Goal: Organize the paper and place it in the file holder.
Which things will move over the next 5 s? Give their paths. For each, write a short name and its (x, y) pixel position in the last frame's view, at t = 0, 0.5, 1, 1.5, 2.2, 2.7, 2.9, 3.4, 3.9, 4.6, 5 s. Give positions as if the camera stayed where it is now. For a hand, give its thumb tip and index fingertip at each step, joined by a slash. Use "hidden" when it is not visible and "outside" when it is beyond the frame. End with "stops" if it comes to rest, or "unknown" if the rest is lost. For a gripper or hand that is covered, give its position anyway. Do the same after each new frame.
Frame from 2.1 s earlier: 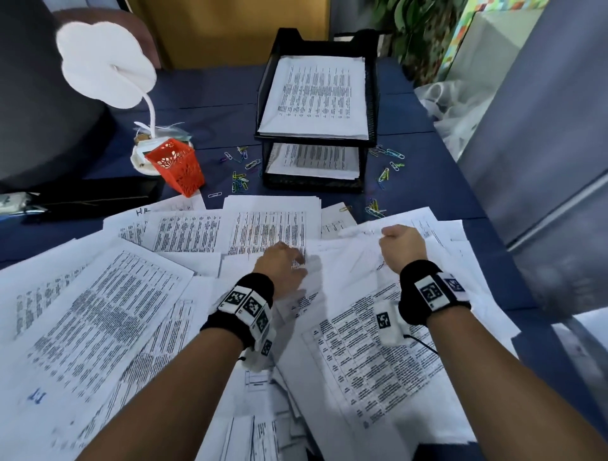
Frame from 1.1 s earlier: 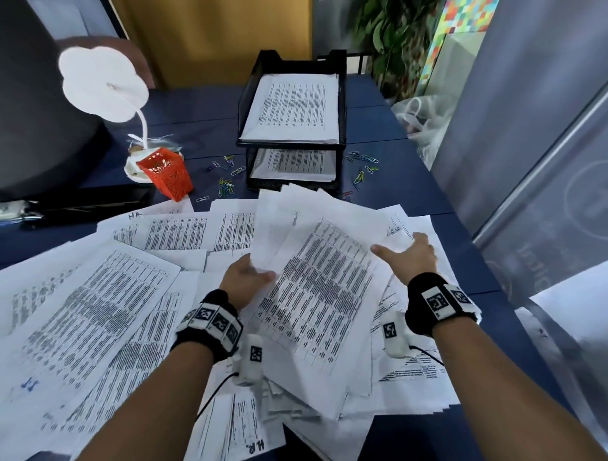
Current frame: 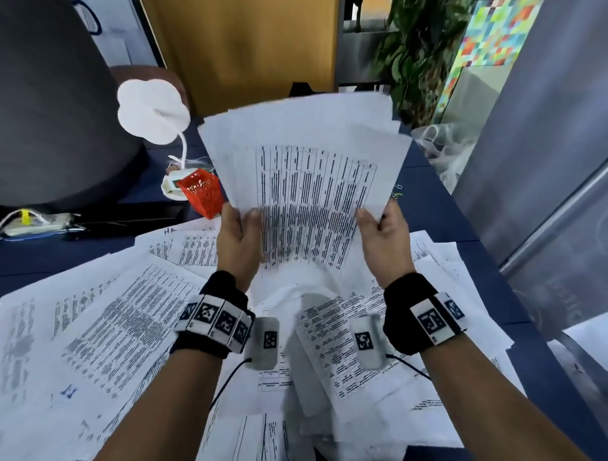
stack of printed sheets: (309, 198) (312, 213) (304, 212) (289, 215) (298, 188) (295, 182) (300, 174) (323, 129) (326, 111) (329, 132) (329, 132)
left hand: (256, 211)/(251, 218) (280, 242)/(271, 240) (259, 175)/(252, 158) (241, 176)/(229, 177) (260, 219)/(252, 213) (258, 214)/(259, 214) (263, 201)/(259, 200) (271, 190)/(273, 179) (278, 152)/(280, 150) (287, 174)/(282, 175) (319, 263)/(315, 264)
right hand: (359, 210)/(361, 208) (349, 244)/(352, 232) (355, 192)/(353, 180) (345, 199)/(348, 187) (330, 226)/(333, 214) (338, 251)/(335, 255) (346, 240)/(342, 238) (360, 186)/(353, 179) (365, 153)/(364, 142) (370, 175)/(369, 174) (391, 271)/(391, 265)

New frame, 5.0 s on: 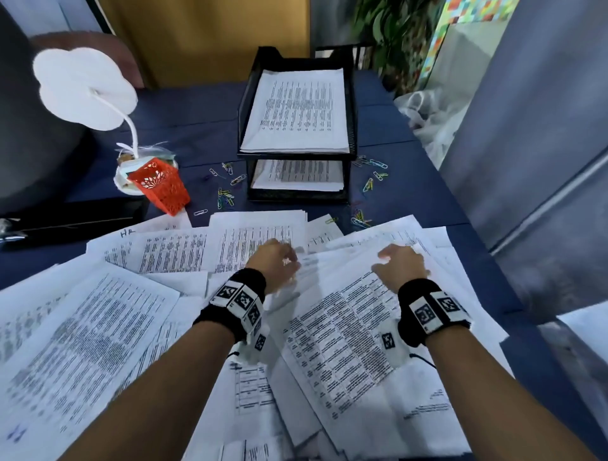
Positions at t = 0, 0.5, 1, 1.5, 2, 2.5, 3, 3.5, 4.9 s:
stack of printed sheets: (347, 342) (347, 342) (350, 340) (349, 342) (348, 342) (335, 313) (323, 250) (306, 223) (305, 213)
left hand: (298, 263)/(294, 263) (327, 319)/(301, 290) (330, 324)/(302, 284) (330, 324)/(298, 278) (327, 322)/(302, 278) (298, 284)/(296, 282) (274, 258)/(266, 245) (258, 228)/(245, 218) (245, 245)/(243, 243)
right hand: (378, 266)/(378, 258) (376, 306)/(398, 278) (375, 312)/(401, 277) (376, 313)/(402, 278) (377, 313)/(403, 278) (391, 281)/(448, 256) (364, 261)/(364, 247) (359, 237)/(365, 217) (348, 245)/(347, 246)

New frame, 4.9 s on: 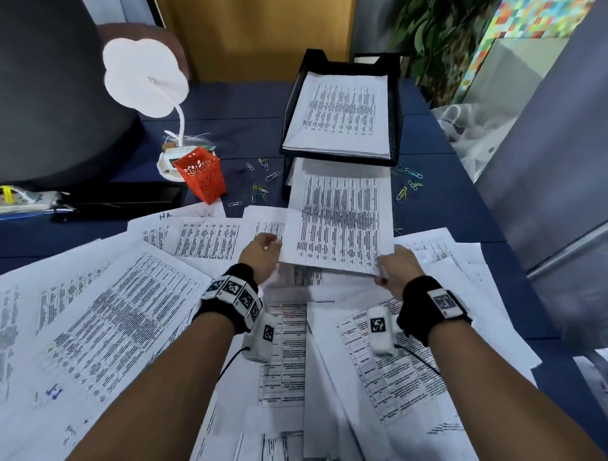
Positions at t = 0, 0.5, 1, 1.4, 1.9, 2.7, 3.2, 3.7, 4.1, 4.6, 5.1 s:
stack of printed sheets: (339, 214) (329, 180) (330, 175) stops
stack of printed sheets: (385, 366) (385, 366) (385, 366) (385, 366) (385, 366) (383, 337) (354, 322) (350, 342) (329, 310) (346, 316) (349, 246)
left hand: (279, 239)/(275, 237) (290, 268)/(274, 248) (288, 268)/(278, 236) (289, 266)/(278, 236) (305, 271)/(307, 254) (328, 313)/(324, 303) (292, 307)/(282, 301) (319, 302)/(317, 295) (292, 308)/(283, 292) (308, 292)/(290, 268) (297, 252)/(301, 241)
right hand: (380, 250)/(378, 251) (363, 201)/(363, 201) (357, 171)/(362, 180) (371, 184)/(367, 188) (387, 254)/(385, 250) (421, 291)/(468, 279) (451, 302)/(447, 292) (429, 316)/(438, 302) (413, 284)/(430, 301) (401, 303)/(410, 286) (393, 255)/(397, 249)

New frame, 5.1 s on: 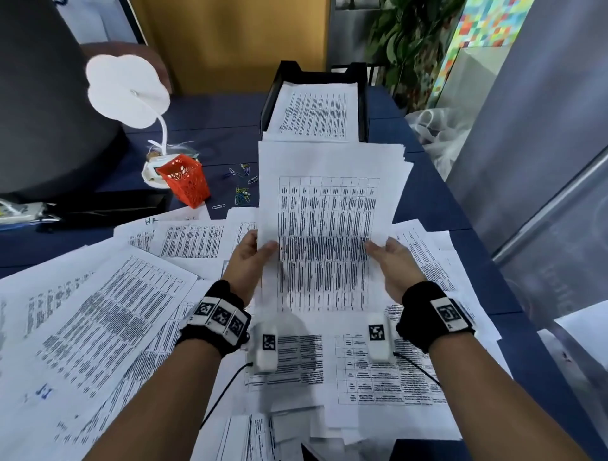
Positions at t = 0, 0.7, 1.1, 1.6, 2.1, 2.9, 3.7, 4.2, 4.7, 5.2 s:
stack of printed sheets: (326, 238) (313, 206) (311, 184) (312, 193) (311, 187) (303, 237) (310, 197) (307, 175) stops
left hand: (275, 243)/(278, 233) (266, 212)/(266, 214) (264, 193)/(260, 179) (265, 183)/(256, 173) (272, 222)/(270, 230) (272, 249)/(249, 238) (263, 233)/(261, 223) (277, 236)/(265, 218) (279, 261)/(269, 228) (280, 258)/(274, 229)
right hand: (365, 242)/(370, 237) (354, 225)/(356, 208) (356, 204)/(360, 186) (361, 204)/(369, 194) (353, 245)/(349, 228) (351, 279)/(341, 269) (339, 234)/(337, 217) (338, 198)/(341, 180) (346, 177)/(352, 176) (352, 210)/(344, 207)

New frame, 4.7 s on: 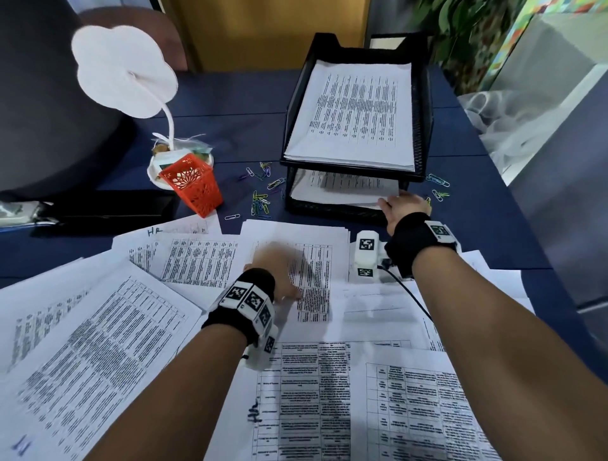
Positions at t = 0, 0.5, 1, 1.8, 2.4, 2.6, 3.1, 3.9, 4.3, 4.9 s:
stack of printed sheets: (420, 411) (420, 411) (420, 411) (401, 368) (403, 356) (404, 357) (403, 358) (398, 301) (347, 358) (348, 238)
left hand: (300, 295)/(290, 250) (301, 293)/(296, 253) (325, 361)/(316, 314) (307, 340)/(307, 334) (315, 326)/(310, 302) (325, 334)/(315, 306) (334, 307)/(324, 308) (317, 327)/(315, 316) (315, 333)/(305, 325) (276, 240)/(273, 223)
right hand: (390, 192)/(397, 189) (394, 235)/(384, 230) (413, 353)/(411, 329) (421, 345)/(468, 295) (434, 355)/(481, 319) (427, 358)/(474, 318) (423, 357)/(469, 317) (478, 319)/(487, 332) (409, 340)/(410, 335) (422, 267)/(421, 265)

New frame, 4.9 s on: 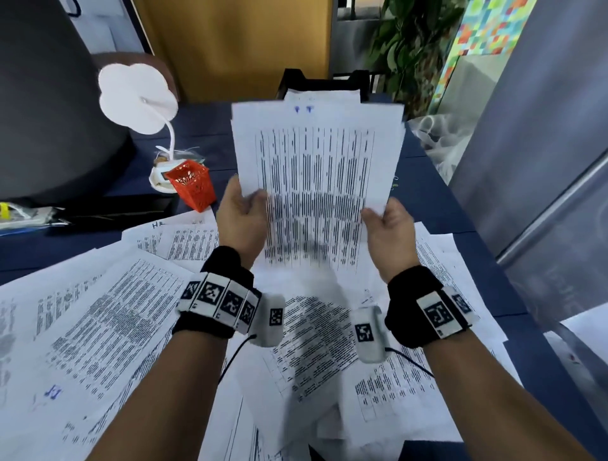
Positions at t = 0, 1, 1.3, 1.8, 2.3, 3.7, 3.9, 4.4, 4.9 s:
stack of printed sheets: (315, 198) (309, 202) (313, 200) (297, 186) (314, 141) (319, 121) stops
stack of printed sheets: (309, 356) (309, 356) (309, 356) (309, 356) (309, 356) (309, 356) (309, 356) (309, 356) (342, 316)
left hand: (265, 191)/(263, 175) (261, 194)/(252, 185) (279, 204)/(269, 201) (260, 179)/(254, 182) (276, 199)/(272, 191) (283, 162)/(277, 161) (287, 191)/(283, 168) (317, 286)/(305, 264) (317, 277)/(307, 278)
right hand: (365, 209)/(363, 205) (364, 228)/(363, 215) (360, 227)/(362, 204) (351, 252)/(348, 247) (352, 208)/(350, 202) (358, 160)/(353, 164) (364, 199)/(358, 198) (383, 288)/(387, 272) (393, 276)/(425, 260)

